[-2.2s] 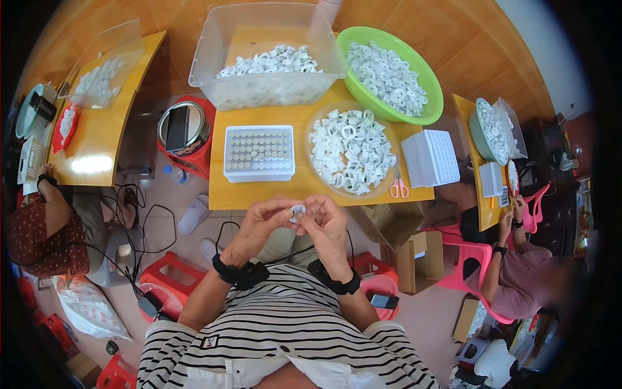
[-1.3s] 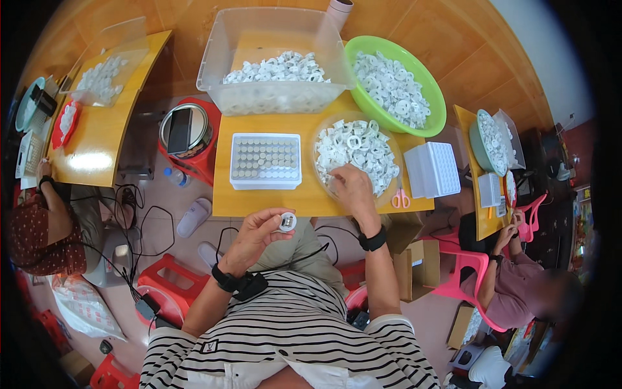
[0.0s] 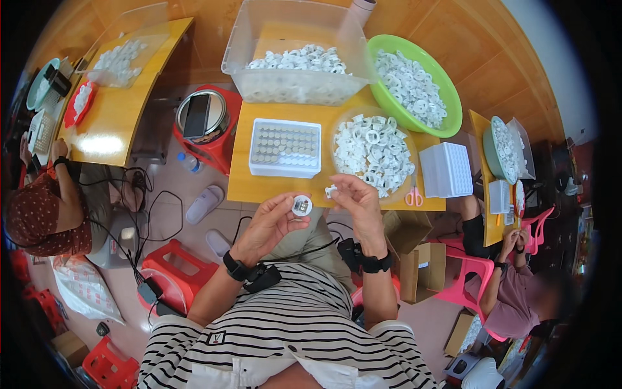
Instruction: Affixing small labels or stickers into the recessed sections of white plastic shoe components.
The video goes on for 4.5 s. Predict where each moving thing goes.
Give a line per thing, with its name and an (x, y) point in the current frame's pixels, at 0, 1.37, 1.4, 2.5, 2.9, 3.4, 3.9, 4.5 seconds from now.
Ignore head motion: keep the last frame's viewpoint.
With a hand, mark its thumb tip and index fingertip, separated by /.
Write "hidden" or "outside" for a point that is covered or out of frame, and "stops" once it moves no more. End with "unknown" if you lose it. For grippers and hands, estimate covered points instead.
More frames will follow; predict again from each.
white round plastic housing: hidden (303, 213) (303, 213) (307, 214) (313, 210) (313, 212) (316, 215) (306, 208)
small white plastic cover: (330, 192) (305, 208) (305, 208) hidden hidden hidden hidden hidden
right hand: (334, 193)/(333, 182) (311, 213)/(310, 207) (312, 213)/(311, 207) (313, 214)/(315, 211) (319, 212)/(321, 205) (317, 217)/(319, 203) (315, 219)/(319, 208) (309, 216)/(313, 208)

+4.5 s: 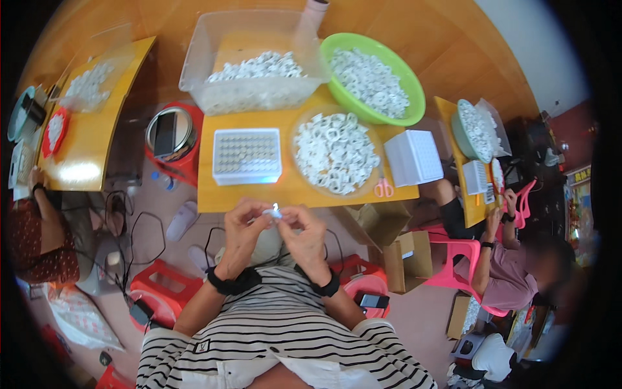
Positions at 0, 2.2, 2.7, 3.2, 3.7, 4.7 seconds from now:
white round plastic housing: hidden hidden (330, 176) (295, 201) (280, 215) (255, 210)
left hand: (272, 217)/(273, 209) (267, 230)/(274, 226) (268, 230)/(275, 225) (274, 204)/(288, 198) (268, 211)/(283, 204) (241, 208)/(258, 201)
right hand: (278, 220)/(281, 212) (337, 179)/(338, 174) (337, 174)/(338, 174) (301, 195)/(299, 192) (286, 210)/(286, 206) (281, 161)/(285, 158)

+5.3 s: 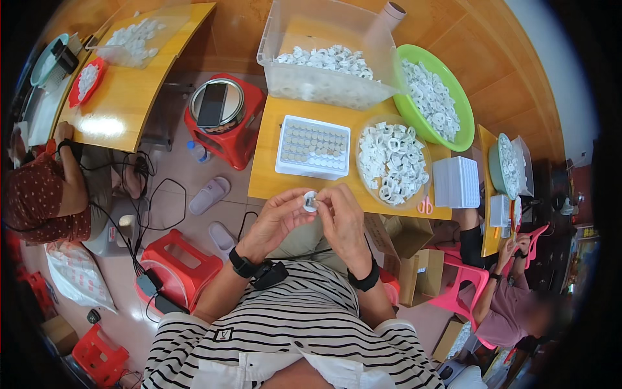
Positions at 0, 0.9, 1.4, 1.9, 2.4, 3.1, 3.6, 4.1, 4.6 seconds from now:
left hand: (300, 198)/(312, 192) (307, 206)/(315, 197) (302, 202)/(313, 196) (304, 204)/(314, 195) (308, 210)/(317, 203) (295, 200)/(305, 191) (294, 194)/(307, 188) (300, 198)/(311, 192) (303, 200)/(313, 193)
right hand: (320, 205)/(323, 198) (322, 212)/(322, 206) (324, 208)/(327, 203) (323, 209)/(324, 204) (321, 210)/(327, 205) (341, 157)/(343, 155) (334, 173)/(335, 168) (320, 203)/(320, 201) (320, 206)/(321, 201)

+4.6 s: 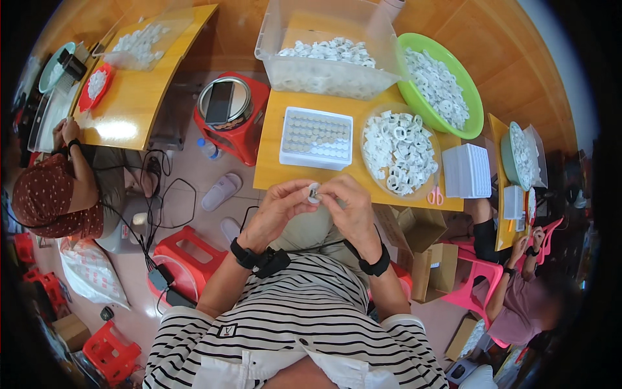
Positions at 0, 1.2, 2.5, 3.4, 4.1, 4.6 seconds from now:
white round plastic housing: (314, 194) (342, 204) (340, 208) (340, 202) (348, 201) (346, 203)
small white plastic cover: hidden hidden hidden (391, 164) (348, 192) (347, 196)
left hand: (306, 190)/(316, 184) (337, 204)/(345, 196) (332, 205)/(341, 199) (331, 198)/(341, 192) (338, 192)/(351, 189) (339, 193)/(352, 192)
right hand: (323, 197)/(324, 191) (344, 204)/(350, 198) (387, 162)/(385, 157) (393, 170)/(398, 158) (358, 199)/(357, 188) (358, 199)/(355, 188)

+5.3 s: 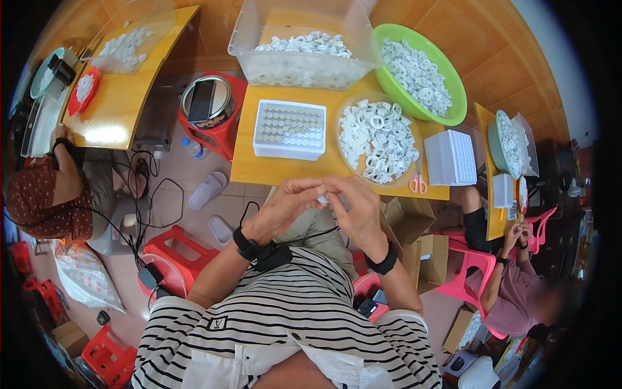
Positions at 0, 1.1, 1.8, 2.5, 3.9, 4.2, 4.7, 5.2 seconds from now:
white round plastic housing: (323, 198) (325, 193) (330, 187) (330, 189) hidden hidden hidden hidden
white round plastic housing: hidden hidden hidden hidden hidden hidden (376, 159) (311, 192)
left hand: (321, 187)/(333, 185) (322, 193)/(328, 185) (319, 193)/(331, 178) (321, 195)/(332, 182) (312, 216)/(318, 213) (312, 209)/(317, 208) (316, 206)/(322, 204) (300, 181)/(314, 175)
right hand: (333, 195)/(329, 181) (330, 193)/(333, 191) (332, 194)/(338, 179) (331, 194)/(337, 183) (415, 140)/(414, 135) (384, 161)/(384, 155) (381, 159)/(382, 155) (316, 188)/(315, 181)

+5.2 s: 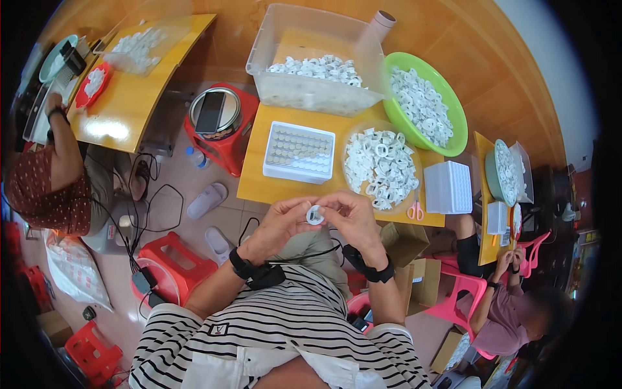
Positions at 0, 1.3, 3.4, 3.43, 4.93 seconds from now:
white round plastic housing: (315, 215) (289, 198) (293, 203) (294, 204) (323, 176)
left hand: (305, 204)/(319, 199) (278, 192)/(292, 188) (285, 196)/(296, 194) (284, 196)/(297, 194) (314, 168)/(327, 166)
right hand: (320, 211)/(319, 205) (327, 161)/(330, 159) (304, 207)/(298, 200) (304, 207)/(299, 201) (359, 210)/(359, 203)

